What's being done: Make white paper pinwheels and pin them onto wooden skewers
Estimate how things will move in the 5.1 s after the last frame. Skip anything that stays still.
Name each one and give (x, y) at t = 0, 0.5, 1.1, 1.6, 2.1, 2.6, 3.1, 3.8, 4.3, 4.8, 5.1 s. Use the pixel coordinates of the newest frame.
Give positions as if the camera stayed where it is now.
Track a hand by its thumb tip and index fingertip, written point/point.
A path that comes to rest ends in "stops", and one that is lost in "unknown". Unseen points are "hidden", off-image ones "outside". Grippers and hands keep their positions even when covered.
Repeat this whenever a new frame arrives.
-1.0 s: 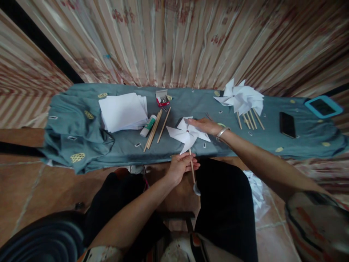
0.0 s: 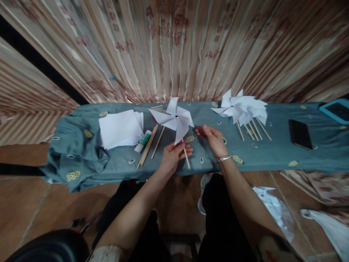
white paper pinwheel on a wooden skewer: (177, 119) (182, 114) (183, 113) (177, 109) (180, 107) (195, 115) (192, 113) (190, 111) stops
left hand: (187, 143)/(187, 143) (191, 139)/(190, 138) (189, 140)/(188, 137) (185, 136)/(182, 132) (185, 140)/(183, 135) (193, 148)/(191, 144) (192, 146)/(190, 142) (190, 144)/(188, 140) stops
right hand: (203, 124)/(197, 131) (201, 124)/(199, 123) (205, 123)/(202, 125) (178, 153)/(180, 154) (183, 148)/(183, 149) (210, 119)/(212, 114) (206, 121)/(205, 119) (203, 123)/(200, 129) (201, 126)/(199, 133) (197, 130)/(193, 136) (205, 127)/(200, 132)

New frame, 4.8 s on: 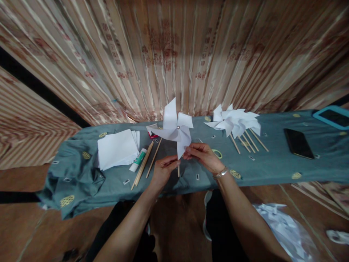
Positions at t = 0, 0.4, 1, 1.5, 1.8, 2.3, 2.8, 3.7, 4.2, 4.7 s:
white paper pinwheel on a wooden skewer: (178, 130) (178, 130) (183, 133) (179, 130) (176, 129) (174, 129) (175, 130) (183, 134) (177, 131) (174, 131)
right hand: (186, 149)/(185, 154) (194, 145)/(192, 149) (204, 135)/(205, 133) (195, 140)/(196, 140) (191, 143)/(191, 145) (185, 148)/(185, 152) (180, 154)/(179, 157) (203, 135)/(205, 133) (193, 141)/(194, 138) (182, 150)/(184, 146)

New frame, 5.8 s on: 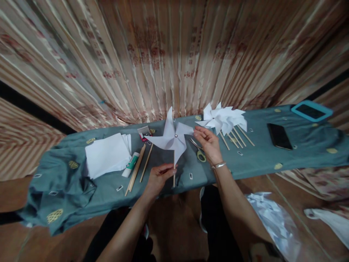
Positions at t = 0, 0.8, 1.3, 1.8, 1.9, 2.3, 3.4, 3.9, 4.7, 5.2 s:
white paper pinwheel on a wooden skewer: (176, 138) (170, 133) (167, 130) (167, 130) (167, 130) (168, 131) (169, 133) (168, 133) (159, 128) (169, 125)
left hand: (178, 170)/(176, 165) (174, 165)/(172, 161) (173, 162)/(172, 157) (174, 160)/(174, 156) (174, 160)/(174, 156) (176, 162)/(175, 158) (173, 164)/(173, 160) (173, 163)/(173, 159) (174, 158)/(171, 153) (181, 154)/(178, 149)
right hand: (193, 133)/(195, 129) (190, 137)/(191, 134) (183, 144)/(183, 140) (175, 149)/(176, 145) (172, 151)/(173, 148) (190, 138)/(188, 141) (184, 142)/(185, 140) (178, 147)/(179, 144) (177, 155)/(176, 158) (183, 161)/(184, 166)

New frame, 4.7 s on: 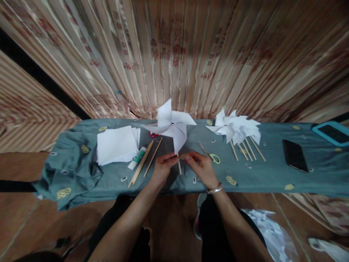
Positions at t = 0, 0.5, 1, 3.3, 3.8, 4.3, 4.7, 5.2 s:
white paper pinwheel on a wooden skewer: (173, 127) (181, 126) (222, 126) stops
square sheet of white paper: (116, 145) (116, 145) (116, 145) (103, 149) (106, 149) (119, 135) (167, 162) (179, 165)
left hand: (181, 158)/(179, 154) (189, 156)/(186, 150) (189, 162)/(186, 156) (203, 216)/(209, 221) unknown
right hand: (185, 157)/(183, 159) (190, 163)/(190, 169) (225, 154)/(225, 157) (115, 164)/(114, 156) (117, 158)/(121, 159) (132, 137)/(137, 137) (188, 172)/(182, 168) (189, 184)/(183, 179)

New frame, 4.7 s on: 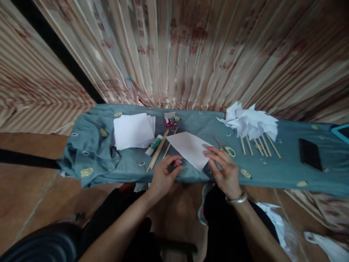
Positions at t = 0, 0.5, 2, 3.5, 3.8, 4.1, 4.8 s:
square sheet of white paper: (190, 149) (197, 154) (185, 154) (187, 155) (187, 155) (188, 152) (191, 154)
left hand: (181, 168)/(183, 160) (193, 186)/(198, 169) (191, 181)/(192, 163) (171, 185)/(178, 169) (169, 188)/(174, 170) (182, 165)/(177, 145) (199, 163)/(209, 155)
right hand: (210, 160)/(204, 157) (207, 172)/(200, 168) (194, 148)/(192, 145) (209, 153)/(209, 145) (207, 154)/(206, 147) (204, 156)/(204, 153) (210, 167)/(207, 168)

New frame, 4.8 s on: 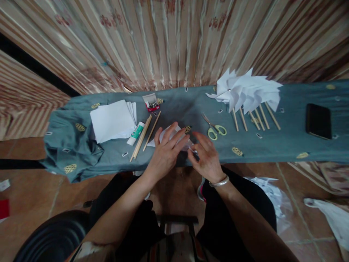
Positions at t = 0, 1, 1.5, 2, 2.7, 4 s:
square sheet of white paper: (172, 139) (180, 145) (177, 138) (176, 139) stops
left hand: (178, 147)/(189, 137) (169, 155)/(178, 153) (168, 148)/(168, 142) (167, 151)/(170, 147) (166, 148)/(165, 134) (181, 166)/(184, 149)
right hand: (191, 150)/(189, 151) (195, 157)/(191, 156) (189, 140)/(189, 140) (187, 149)/(187, 147) (189, 138)/(192, 143) (186, 137)/(191, 142)

